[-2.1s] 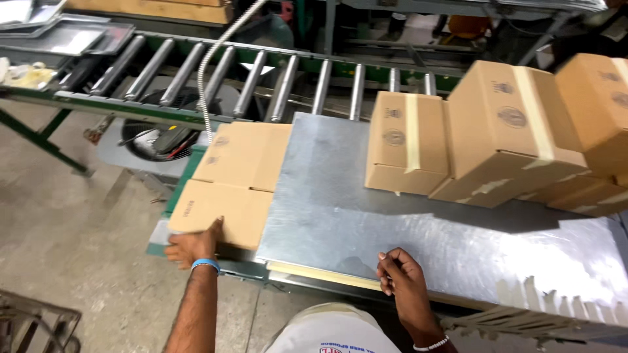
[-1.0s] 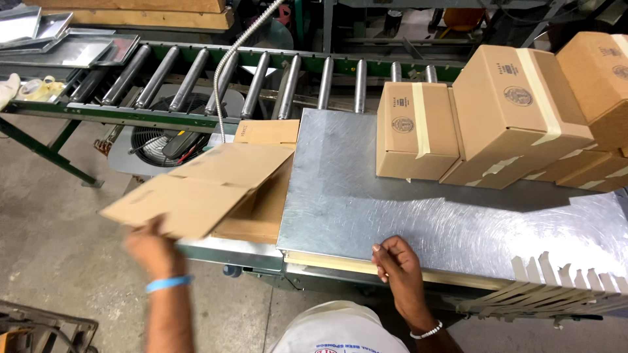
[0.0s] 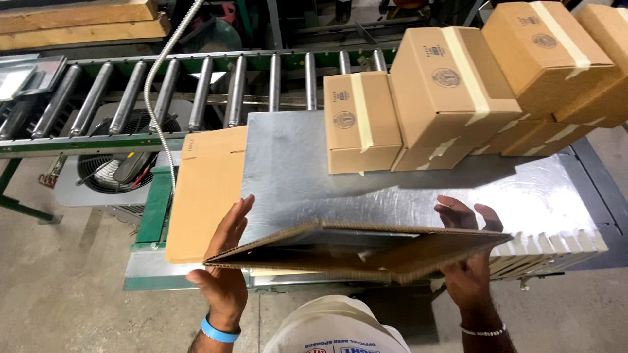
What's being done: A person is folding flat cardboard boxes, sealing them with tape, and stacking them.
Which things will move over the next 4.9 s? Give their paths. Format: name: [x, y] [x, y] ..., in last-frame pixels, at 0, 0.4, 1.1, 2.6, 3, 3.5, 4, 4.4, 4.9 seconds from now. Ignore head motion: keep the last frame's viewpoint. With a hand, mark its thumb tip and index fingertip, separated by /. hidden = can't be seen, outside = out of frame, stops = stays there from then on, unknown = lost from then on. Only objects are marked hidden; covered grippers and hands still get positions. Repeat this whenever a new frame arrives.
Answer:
brown cardboard box: [358, 250] [360, 228] [371, 223] [362, 201] [365, 201] stops
left hand: [189, 276]/[243, 204] [288, 270]/[267, 199] [336, 252]/[327, 225] [327, 209]/[324, 182] [324, 210]/[330, 189] [323, 211]/[330, 191] [328, 209]/[332, 189] stops
right hand: [437, 257]/[476, 209] [451, 233]/[448, 209] [411, 250]/[403, 235] [397, 200]/[393, 158] [454, 193]/[443, 163] [487, 244]/[477, 223] [481, 241]/[478, 227] [479, 243]/[482, 231] [485, 233]/[480, 221]

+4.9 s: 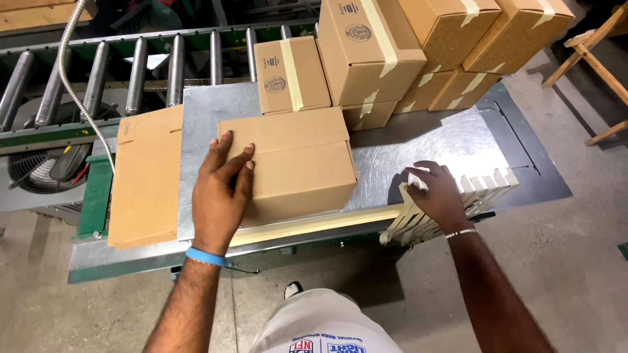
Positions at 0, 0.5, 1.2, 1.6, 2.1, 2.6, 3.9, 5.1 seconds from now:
brown cardboard box: [286, 162] [289, 163] [285, 165] [286, 166] [284, 165] [285, 164] [269, 162] [284, 158]
strip of masking tape: [400, 213] [402, 216] [400, 220] [400, 222] [402, 275] [390, 316] [271, 144] [250, 135]
left hand: [249, 166]/[253, 146] [248, 162]/[252, 142] [245, 162]/[250, 143] [245, 161]/[249, 142] [243, 161]/[246, 142] [243, 161]/[247, 140] [330, 178]/[280, 116] [205, 153]/[204, 148]
right hand: [412, 185]/[406, 174] [406, 187]/[405, 184] [406, 185]/[401, 183] [406, 186]/[401, 185] [422, 298]/[421, 307] [397, 275]/[385, 278] [299, 140]/[308, 115] [338, 119]/[351, 115]

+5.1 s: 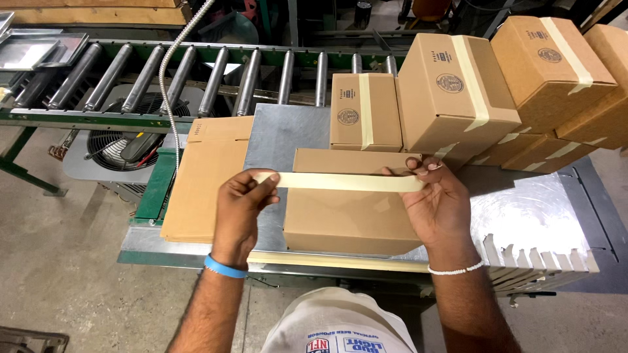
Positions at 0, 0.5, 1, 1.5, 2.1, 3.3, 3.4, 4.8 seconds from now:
strip of masking tape: [341, 182] [353, 188] [354, 189] [357, 189] [367, 183] [354, 192] [353, 192] [343, 186]
left hand: [277, 178]/[275, 173] [293, 181]/[291, 178] [288, 183]/[288, 184] [306, 193]/[299, 155] [315, 201]/[312, 169] [312, 202]/[311, 170] [311, 202]/[312, 170] [436, 257]/[403, 183]
right hand: [418, 172]/[434, 171] [427, 177]/[440, 172] [427, 176]/[439, 171] [428, 177]/[439, 171] [463, 181]/[466, 180] [440, 195]/[444, 198] [431, 196]/[433, 199] [375, 225]/[393, 176]

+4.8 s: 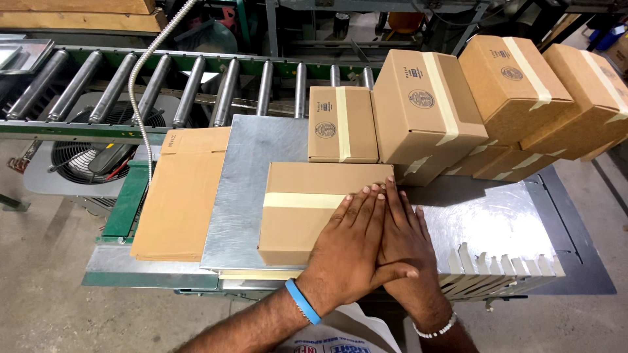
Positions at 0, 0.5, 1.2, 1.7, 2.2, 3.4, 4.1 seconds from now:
left hand: [416, 272]/[383, 197] [302, 232]/[270, 187] [155, 259]/[230, 221] [279, 250]/[274, 214] [292, 230]/[272, 208] [319, 230]/[294, 202] [313, 231]/[293, 204]
right hand: [357, 239]/[373, 190] [372, 223]/[382, 188] [440, 257]/[419, 207] [372, 260]/[388, 223] [356, 239]/[387, 198] [354, 220]/[360, 198] [461, 254]/[456, 237]

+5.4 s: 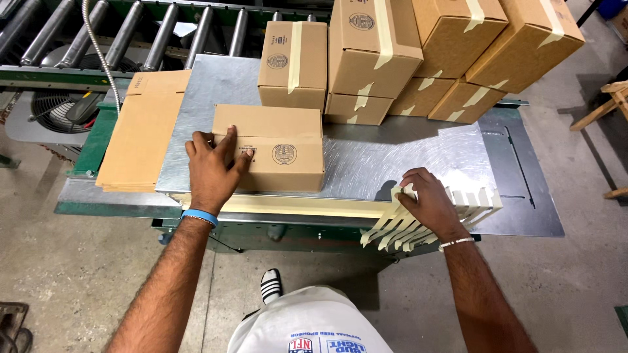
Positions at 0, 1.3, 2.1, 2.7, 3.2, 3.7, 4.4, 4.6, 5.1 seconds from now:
strip of masking tape: [390, 213] [335, 240] [270, 151] [254, 128] [237, 122] [235, 120] [254, 134] stops
left hand: [252, 153]/[234, 128] [251, 153]/[232, 127] [253, 155]/[237, 129] [270, 157]/[261, 128] [176, 146]/[180, 146] [184, 131]/[186, 129] [221, 134]/[222, 132] stops
right hand: [402, 197]/[403, 187] [328, 232]/[333, 236] [286, 134]/[296, 117] [280, 132]/[302, 114] [292, 127]/[317, 115] [315, 120]/[322, 114] stops

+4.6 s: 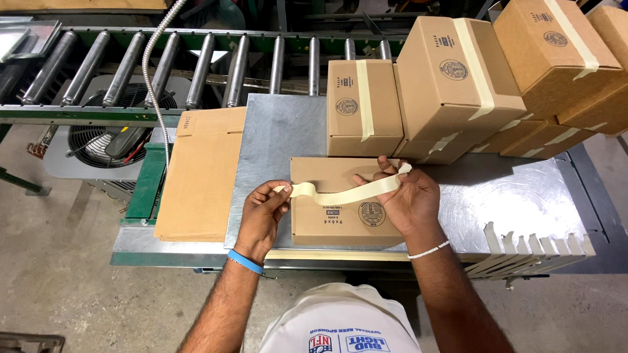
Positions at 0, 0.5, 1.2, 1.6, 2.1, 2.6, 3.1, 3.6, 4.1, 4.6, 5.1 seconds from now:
strip of masking tape: [341, 197] [341, 199] [345, 199] [347, 199] [358, 194] [374, 189] [367, 196] [363, 198] [356, 199] stops
left hand: [290, 189]/[290, 184] [291, 189]/[288, 184] [295, 189]/[288, 169] [319, 212]/[305, 177] [313, 212]/[304, 176] [312, 213]/[304, 177] [311, 212]/[302, 176] [312, 212]/[301, 177] [312, 213]/[302, 178] [312, 213]/[301, 176] [327, 215]/[329, 181]
right hand: [403, 178]/[407, 171] [402, 179]/[407, 172] [401, 179]/[407, 171] [400, 181]/[406, 171] [426, 172]/[434, 164] [471, 183]/[475, 185] [453, 194]/[455, 200] [442, 202]/[445, 204] [401, 215]/[399, 215] [403, 214]/[406, 210] [398, 213]/[404, 187]

